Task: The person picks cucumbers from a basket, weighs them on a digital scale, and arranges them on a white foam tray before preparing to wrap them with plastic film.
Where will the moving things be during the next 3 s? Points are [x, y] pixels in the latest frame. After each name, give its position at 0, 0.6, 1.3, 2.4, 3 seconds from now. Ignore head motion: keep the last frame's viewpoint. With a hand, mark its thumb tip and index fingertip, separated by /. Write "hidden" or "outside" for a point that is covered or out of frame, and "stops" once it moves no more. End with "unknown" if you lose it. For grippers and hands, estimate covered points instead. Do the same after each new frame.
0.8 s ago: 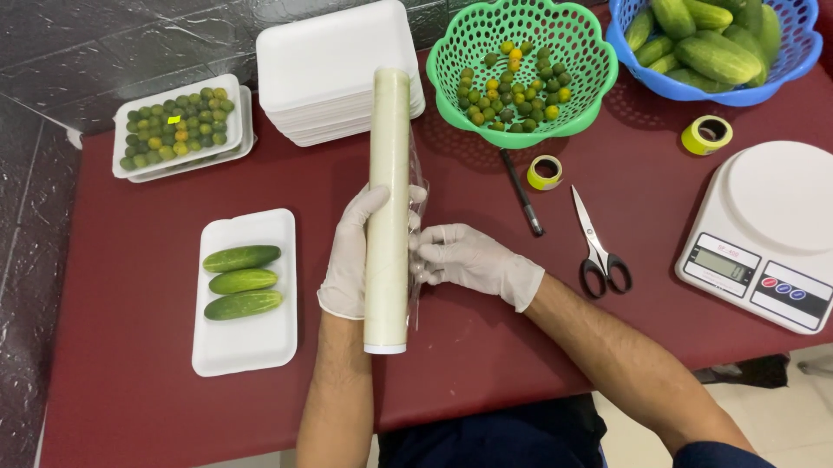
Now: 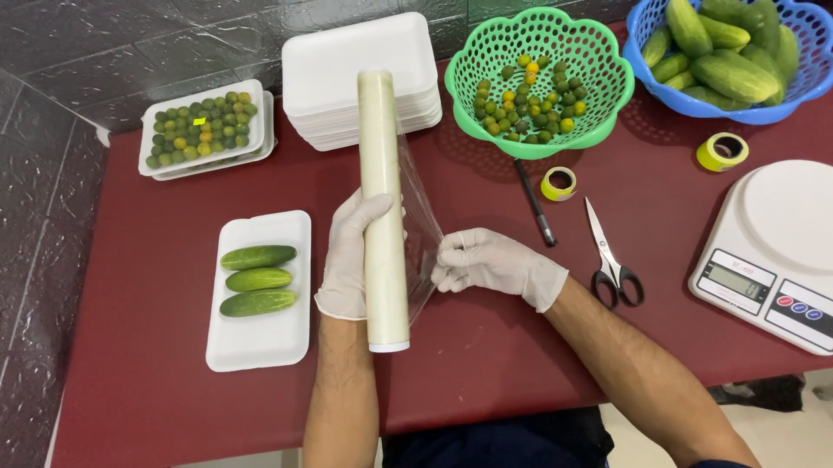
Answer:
roll of clear plastic film: [383, 211] [379, 211] [372, 211] [363, 213] [357, 218]
left hand: [394, 205]/[390, 189] [384, 200]/[385, 188] [381, 199]/[383, 188] [368, 199]/[369, 184] [352, 196]/[382, 197]
right hand: [439, 255]/[440, 267] [439, 255]/[439, 263] [442, 292]/[431, 265] [468, 296]/[448, 271] [462, 294]/[455, 271]

